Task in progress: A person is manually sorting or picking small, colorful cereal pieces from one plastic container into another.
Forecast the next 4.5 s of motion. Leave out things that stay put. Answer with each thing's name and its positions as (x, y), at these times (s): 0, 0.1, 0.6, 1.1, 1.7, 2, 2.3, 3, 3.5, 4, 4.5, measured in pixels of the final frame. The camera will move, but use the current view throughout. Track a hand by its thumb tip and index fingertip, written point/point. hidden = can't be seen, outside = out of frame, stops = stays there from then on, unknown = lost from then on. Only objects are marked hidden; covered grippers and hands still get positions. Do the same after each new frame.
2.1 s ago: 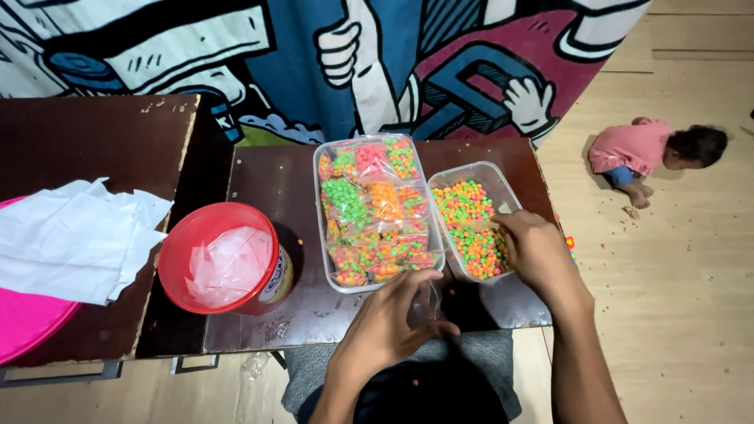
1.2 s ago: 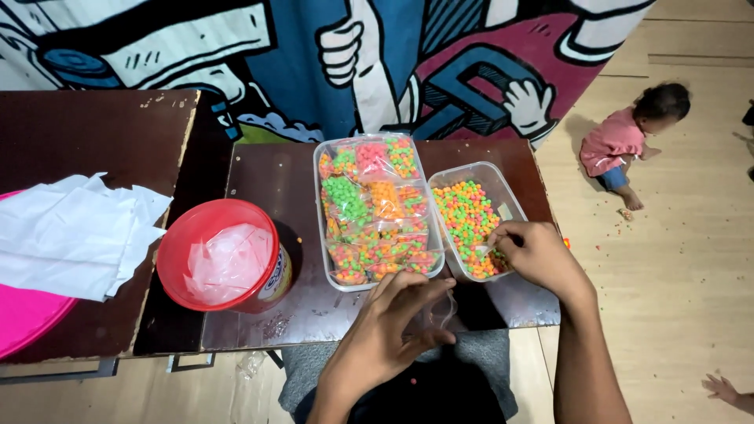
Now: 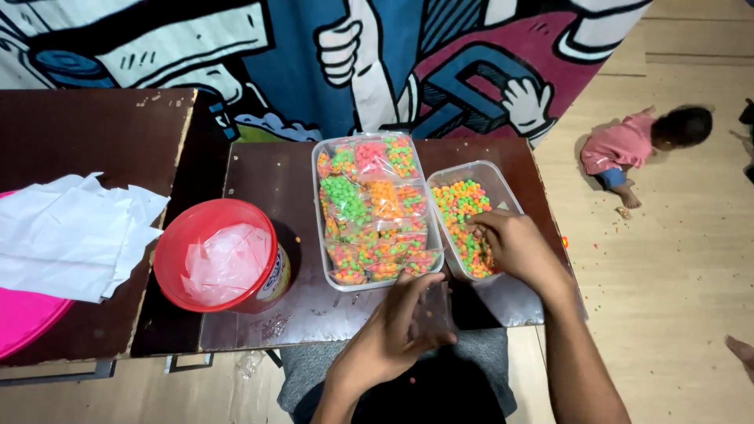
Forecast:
small clear zip bag: (431, 311) (433, 313) (435, 316) (436, 318) (438, 312) (458, 283) (459, 278) (439, 283) (432, 285) stops
small translucent plastic spoon: (477, 230) (476, 234) (481, 227) (478, 233) (478, 235) (487, 251) (486, 257) (487, 230) (489, 231) (491, 234) (486, 240)
left hand: (451, 337)/(441, 279) (455, 339)/(445, 280) (457, 339)/(451, 289) (458, 341)/(454, 288) (462, 325)/(455, 280) (489, 292)/(462, 259) (484, 287)/(456, 250) (470, 289)/(456, 249) (467, 300)/(442, 248) stops
right hand: (486, 230)/(468, 221) (502, 236)/(484, 226) (505, 232)/(490, 230) (504, 224)/(490, 235) (504, 224)/(492, 236) (522, 240)/(502, 239) (525, 258)/(503, 246) (507, 234)/(504, 241) (503, 226)/(487, 240) (516, 226)/(499, 239) (514, 227)/(500, 242)

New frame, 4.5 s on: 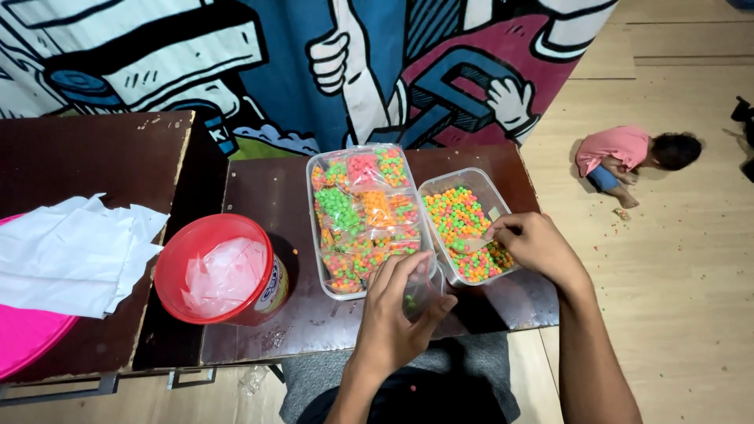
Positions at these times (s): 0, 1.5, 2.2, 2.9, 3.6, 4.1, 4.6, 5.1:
small clear zip bag: (422, 290) (440, 273) (419, 270) (417, 278) (416, 279) (420, 283) (430, 282) (455, 276)
small translucent plastic spoon: (476, 244) (494, 232) (462, 212) (473, 217) (459, 219) (469, 217) (483, 220) (476, 267)
left hand: (451, 298)/(433, 255) (466, 280)/(445, 246) (435, 288)/(421, 243) (441, 291)/(426, 246) (439, 292)/(424, 246) (443, 295)/(430, 246) (460, 290)/(437, 251) (470, 286)/(455, 256)
right hand: (501, 230)/(489, 245) (531, 223)/(510, 230) (469, 211)/(472, 228) (491, 222)/(491, 225) (478, 217)/(467, 229) (487, 212)/(476, 222) (506, 216)/(491, 220) (499, 258)/(479, 258)

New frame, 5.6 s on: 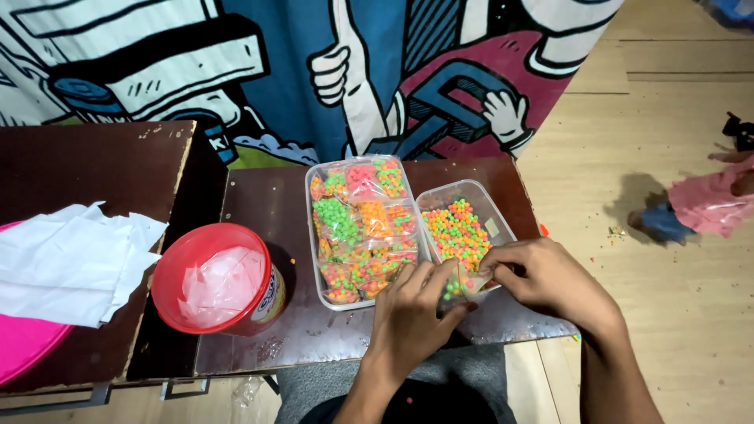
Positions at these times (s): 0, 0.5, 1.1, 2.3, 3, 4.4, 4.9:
small clear zip bag: (457, 286) (459, 291) (454, 297) (452, 302) (445, 293) (446, 302) (449, 306)
small translucent plastic spoon: (478, 278) (479, 284) (475, 284) (481, 285) (500, 262) (473, 292) (471, 297)
left hand: (472, 305)/(454, 262) (478, 310)/(461, 272) (475, 312)/(454, 274) (476, 313)/(453, 278) (457, 313)/(450, 262) (451, 319)/(456, 274) (463, 329)/(457, 281)
right hand: (499, 268)/(484, 274) (501, 272)/(484, 276) (488, 284)/(472, 281) (503, 279)/(487, 280) (532, 265)/(513, 258) (495, 287)/(473, 285) (504, 292)/(476, 293)

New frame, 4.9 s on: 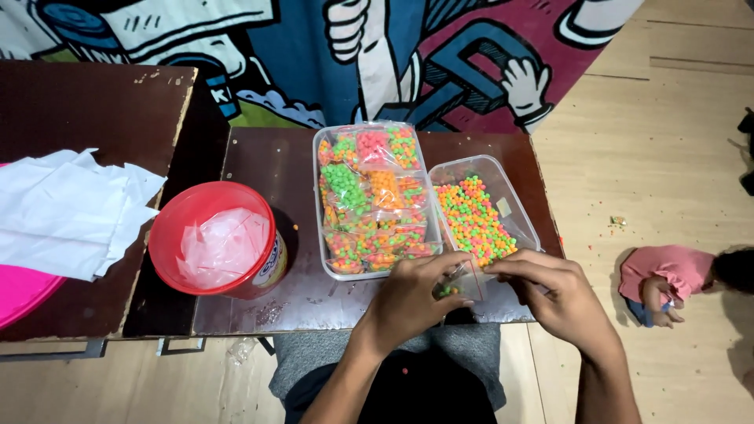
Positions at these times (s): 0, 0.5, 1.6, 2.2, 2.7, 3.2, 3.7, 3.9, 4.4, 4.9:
small clear zip bag: (459, 283) (463, 283) (463, 271) (478, 269) (471, 267) (465, 262) (453, 262) (452, 261) (444, 261) (437, 259)
small translucent plastic spoon: (483, 274) (489, 273) (499, 263) (496, 261) (493, 260) (482, 252) (473, 252) (473, 249) (468, 250) (465, 251)
left hand: (471, 306)/(470, 257) (477, 306)/(474, 257) (481, 284)/(472, 235) (469, 295)/(477, 244) (463, 283)/(470, 243) (453, 280)/(456, 248) (440, 278)/(445, 259) (445, 276)/(445, 259) (445, 277)/(439, 262) (441, 268)/(430, 267)
right hand: (517, 272)/(488, 271) (519, 266)/(498, 270) (522, 262)/(510, 261) (520, 267)/(505, 260) (526, 268)/(508, 258) (514, 254)/(497, 251) (503, 257)/(483, 246) (509, 256)/(488, 244) (509, 262)/(481, 243) (497, 268)/(477, 246)

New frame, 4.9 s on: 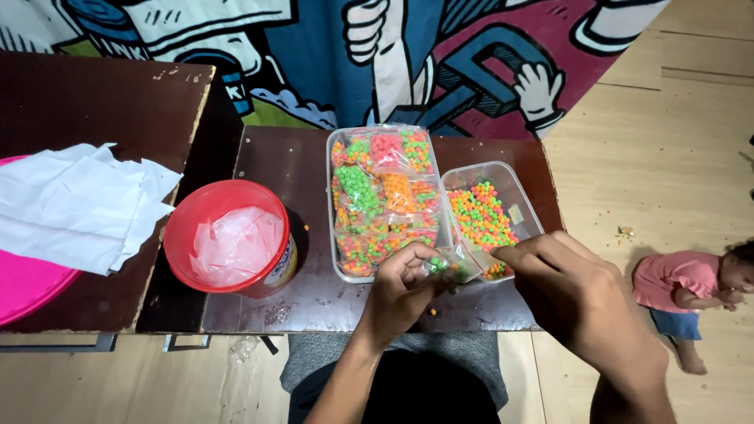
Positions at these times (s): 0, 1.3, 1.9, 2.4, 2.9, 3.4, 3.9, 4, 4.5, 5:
small clear zip bag: (452, 266) (441, 272) (446, 270) (444, 269) (438, 265) (437, 269) (444, 267) (443, 268) (437, 270) (436, 270)
small translucent plastic spoon: (482, 259) (506, 235) (504, 211) (492, 214) (485, 208) (483, 202) (483, 207) (481, 207) stops
left hand: (456, 275)/(444, 273) (448, 280)/(434, 273) (434, 256)/(465, 245) (466, 286)/(453, 236) (451, 279)/(450, 243) (456, 288)/(448, 233) (462, 286)/(453, 243) (462, 286)/(453, 244) (458, 286)/(452, 246) (454, 283)/(451, 246)
right hand: (515, 278)/(495, 255) (536, 229)/(520, 231) (525, 222)/(511, 212) (508, 216)/(494, 212) (507, 212)/(500, 225) (502, 208)/(496, 216) (502, 212)/(494, 220) (503, 215)/(485, 220) (498, 213)/(488, 227) (497, 209)/(486, 222)

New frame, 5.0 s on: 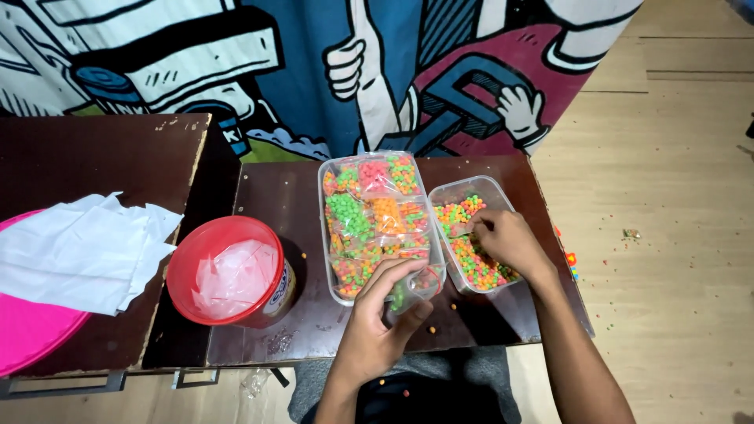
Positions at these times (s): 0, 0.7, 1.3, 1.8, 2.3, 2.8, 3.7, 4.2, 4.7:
small clear zip bag: (413, 289) (411, 286) (412, 278) (411, 279) (412, 278) (423, 278) (436, 278) (413, 275) (396, 280)
small translucent plastic spoon: (463, 228) (467, 227) (474, 223) (465, 232) (466, 225) (454, 270) (467, 275) (485, 229) (470, 219)
left hand: (428, 300)/(429, 265) (426, 294)/(424, 260) (427, 287)/(419, 252) (425, 287)/(419, 253) (425, 286)/(419, 253) (445, 290)/(427, 249) (448, 294)/(436, 258) (424, 281)/(416, 246) (395, 286)/(408, 250)
right hand: (481, 224)/(473, 239) (491, 224)/(479, 233) (512, 253)/(498, 244) (485, 234)/(484, 249) (493, 227)/(481, 238) (487, 257)/(473, 263) (497, 262)/(487, 272) (509, 240)/(497, 230) (489, 223)/(485, 240)

